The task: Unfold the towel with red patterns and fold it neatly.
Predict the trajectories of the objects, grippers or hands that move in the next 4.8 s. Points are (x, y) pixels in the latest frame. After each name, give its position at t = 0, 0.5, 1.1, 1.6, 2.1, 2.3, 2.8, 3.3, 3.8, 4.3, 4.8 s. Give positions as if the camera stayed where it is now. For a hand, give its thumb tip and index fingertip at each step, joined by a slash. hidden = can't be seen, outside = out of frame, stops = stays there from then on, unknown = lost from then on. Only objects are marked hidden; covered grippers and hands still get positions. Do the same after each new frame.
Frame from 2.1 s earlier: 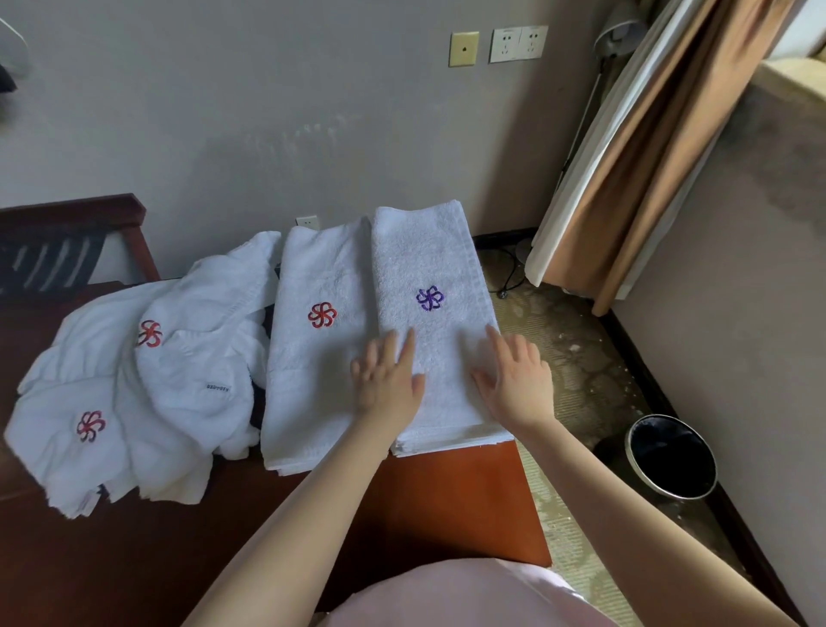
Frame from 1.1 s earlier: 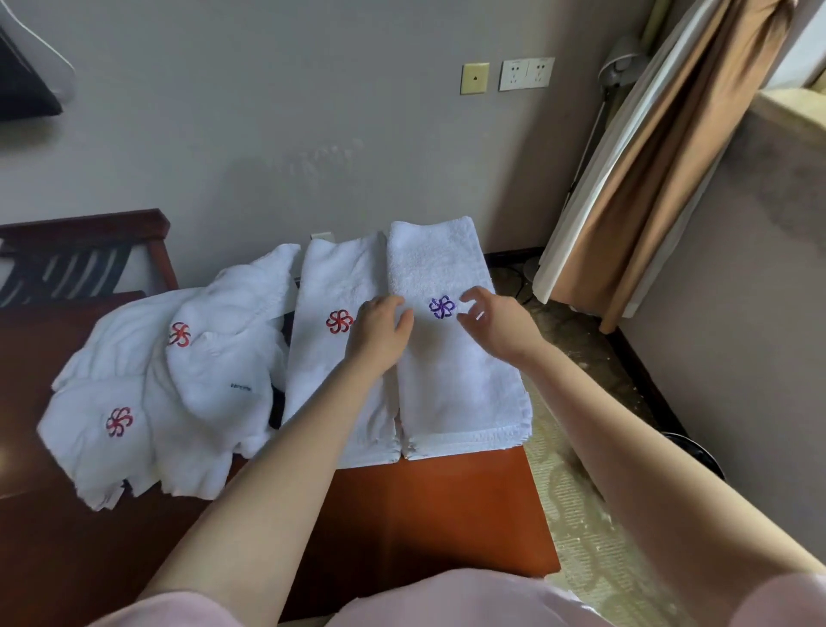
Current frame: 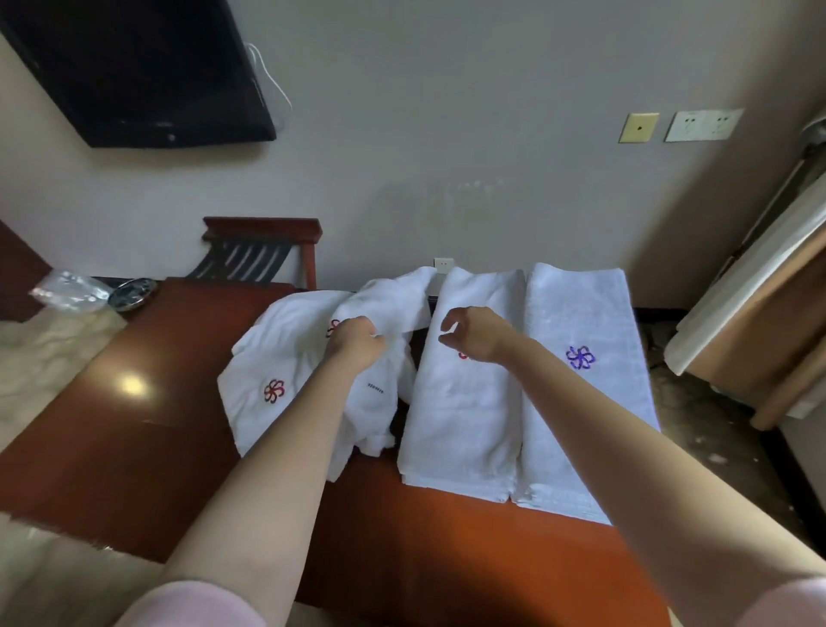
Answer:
white towel with red flower emblem: (372, 362) (357, 365) (325, 322) (372, 340) (231, 337) (158, 339) (45, 343) outside outside (35, 356) outside
left hand: (377, 335)/(377, 341) (344, 331)/(346, 338) (334, 185)/(317, 212) (377, 300)/(373, 298) (204, 274)/(216, 273) (133, 269)/(150, 267) (52, 260)/(55, 259) (24, 258)/(23, 259) (21, 279)/(24, 289) (77, 309)/(79, 315) (51, 240)/(56, 250)
right hand: (442, 334)/(444, 331) (398, 343)/(403, 341) (353, 258)/(365, 249) (382, 229)/(412, 227) (230, 252)/(267, 231) (157, 245)/(189, 222) (84, 251)/(125, 235) (44, 253)/(104, 243) (62, 281)/(102, 291) (113, 293)/(109, 304) (94, 257)/(85, 266)

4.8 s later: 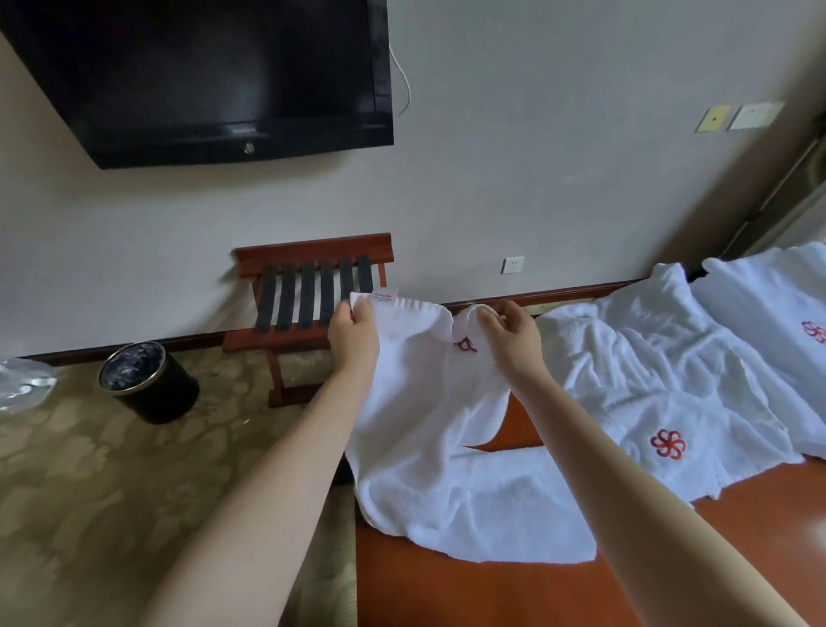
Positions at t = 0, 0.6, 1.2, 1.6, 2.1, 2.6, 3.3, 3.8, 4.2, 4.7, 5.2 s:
white towel with red flower emblem: (426, 452) (412, 358) (424, 388) (441, 430) (453, 446) (477, 464) (468, 494) (501, 512) (504, 512) (495, 507) (495, 507)
left hand: (357, 303)/(369, 317) (333, 233)/(335, 244) (384, 279)/(377, 282) (415, 378)/(410, 386) (418, 470)/(403, 475) (469, 489)/(459, 477) (416, 624)/(410, 615) outside outside (460, 626)/(435, 599) (458, 414)/(441, 402)
right hand: (483, 313)/(489, 328) (437, 215)/(450, 223) (443, 284)/(441, 274) (472, 382)/(478, 383) (492, 461)/(504, 461) (537, 525)/(539, 514) (588, 564)/(607, 576) (683, 614)/(680, 610) outside/(610, 614) (580, 592)/(569, 553) (539, 412)/(531, 414)

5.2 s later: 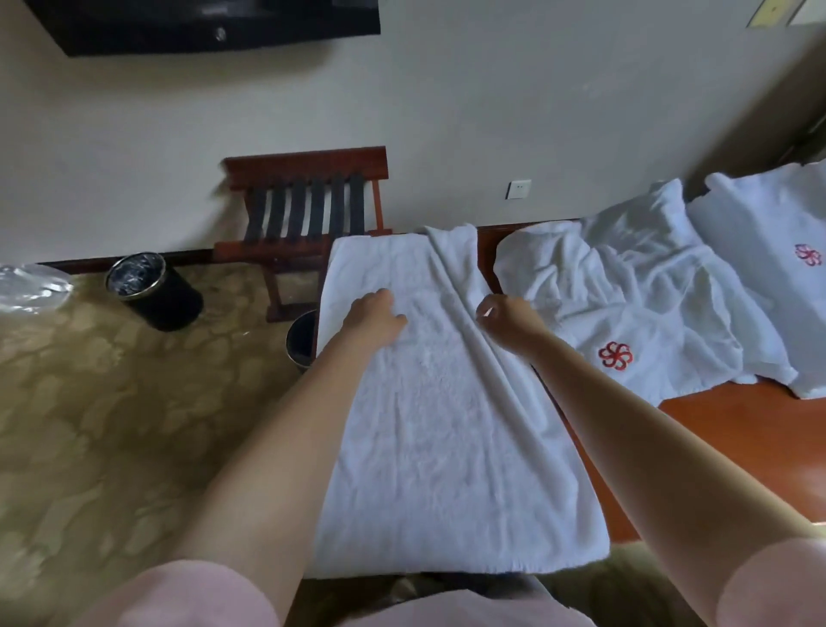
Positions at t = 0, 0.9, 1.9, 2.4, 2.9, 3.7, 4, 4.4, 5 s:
white towel with red flower emblem: (436, 394) (435, 343) (435, 336) (431, 342) (424, 303) (421, 297) (416, 274) (415, 274) (425, 367)
left hand: (402, 312)/(389, 302) (431, 296)/(399, 255) (433, 299)/(399, 252) (431, 300)/(399, 250) (411, 219)/(406, 193) (340, 196)/(341, 184) (308, 137)/(315, 137) (289, 125)/(298, 126) (307, 270)/(314, 287)
right hand: (484, 315)/(477, 318) (455, 249)/(477, 246) (444, 221)/(446, 220) (438, 238)/(445, 240) (429, 191)/(425, 191) (491, 175)/(492, 177) (494, 116)/(493, 119) (505, 105)/(500, 104) (506, 262)/(505, 263)

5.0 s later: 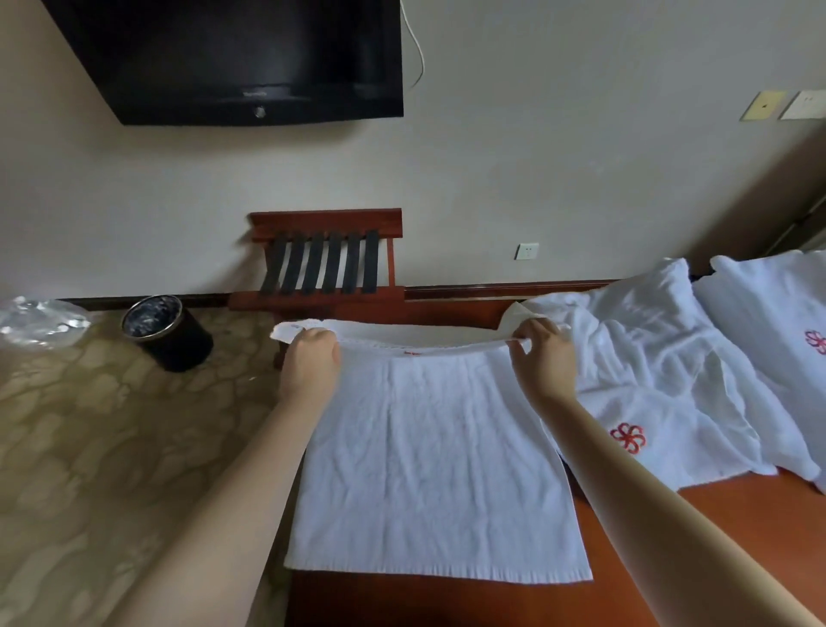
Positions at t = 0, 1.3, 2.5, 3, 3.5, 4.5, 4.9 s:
white towel with red flower emblem: (432, 446) (431, 461) stops
left hand: (322, 340)/(327, 356) (333, 567)/(337, 544) (304, 561)/(304, 550) (272, 552)/(272, 550) (295, 542)/(293, 555) (305, 558)/(277, 571) (314, 557)/(293, 554)
right hand: (516, 341)/(515, 342) (555, 591)/(535, 556) (474, 566)/(466, 537) (333, 576)/(342, 537) (335, 568)/(343, 549) (406, 589)/(380, 578) (405, 589)/(384, 577)

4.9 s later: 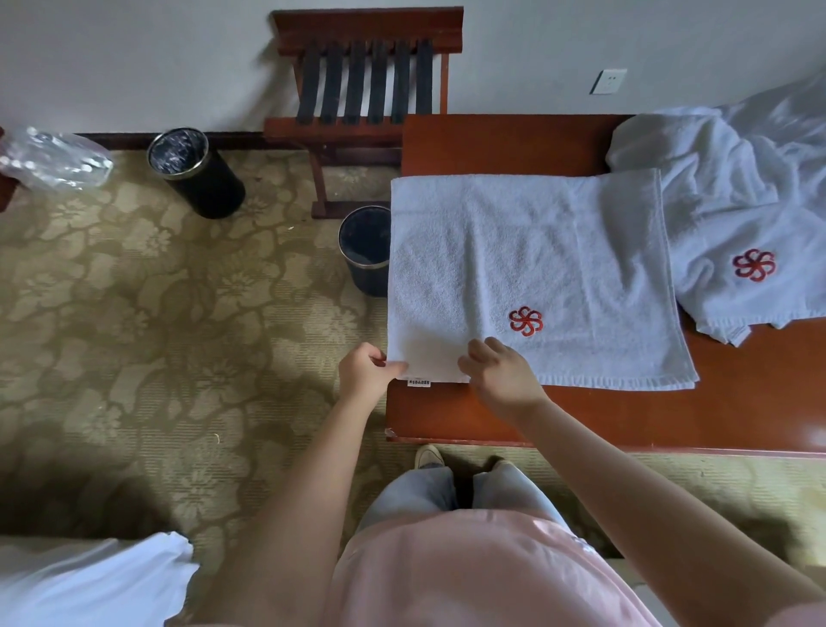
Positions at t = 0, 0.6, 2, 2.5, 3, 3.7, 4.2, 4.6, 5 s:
left hand: (406, 363)/(385, 359) (400, 363)/(386, 366) (463, 352)/(470, 325) (558, 363)/(538, 349) (565, 367)/(542, 357) (505, 384)/(494, 377) (473, 372)/(477, 367) (474, 353)/(471, 353) (467, 357)/(465, 354)
right hand: (498, 392)/(481, 379) (514, 384)/(496, 364) (590, 383)/(581, 368) (665, 360)/(686, 371) (675, 363)/(688, 377) (581, 381)/(579, 359) (600, 380)/(569, 355) (596, 361)/(575, 344) (623, 390)/(606, 371)

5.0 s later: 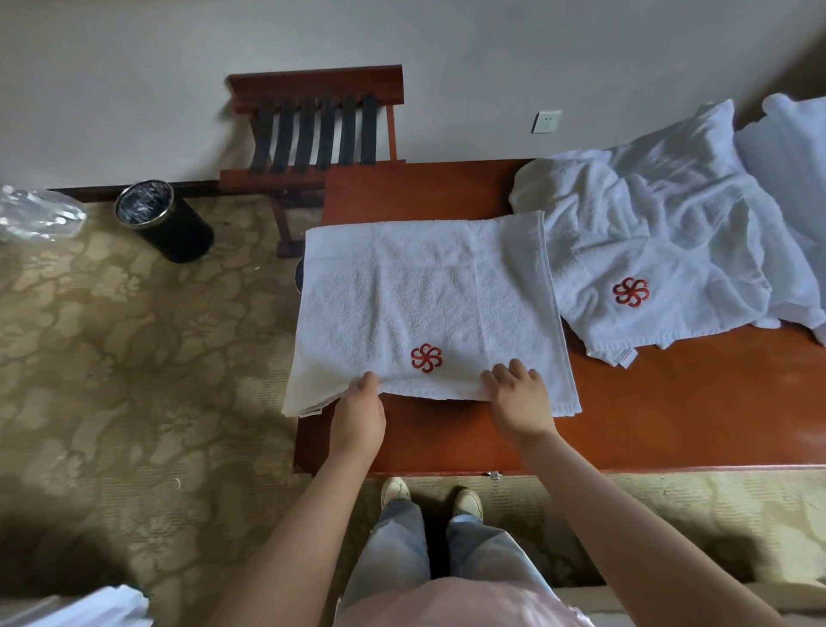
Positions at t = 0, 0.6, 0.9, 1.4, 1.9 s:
white towel with red flower emblem: (429, 313) (424, 282) (428, 252) (433, 296) (409, 265)
left hand: (371, 391)/(372, 388) (339, 331)/(341, 337) (301, 219)/(304, 215) (254, 141)/(251, 152) (314, 174)/(317, 177)
right hand: (517, 416)/(500, 397) (536, 317)/(526, 317) (564, 207)/(551, 195) (599, 117)/(593, 125) (503, 170)/(506, 179)

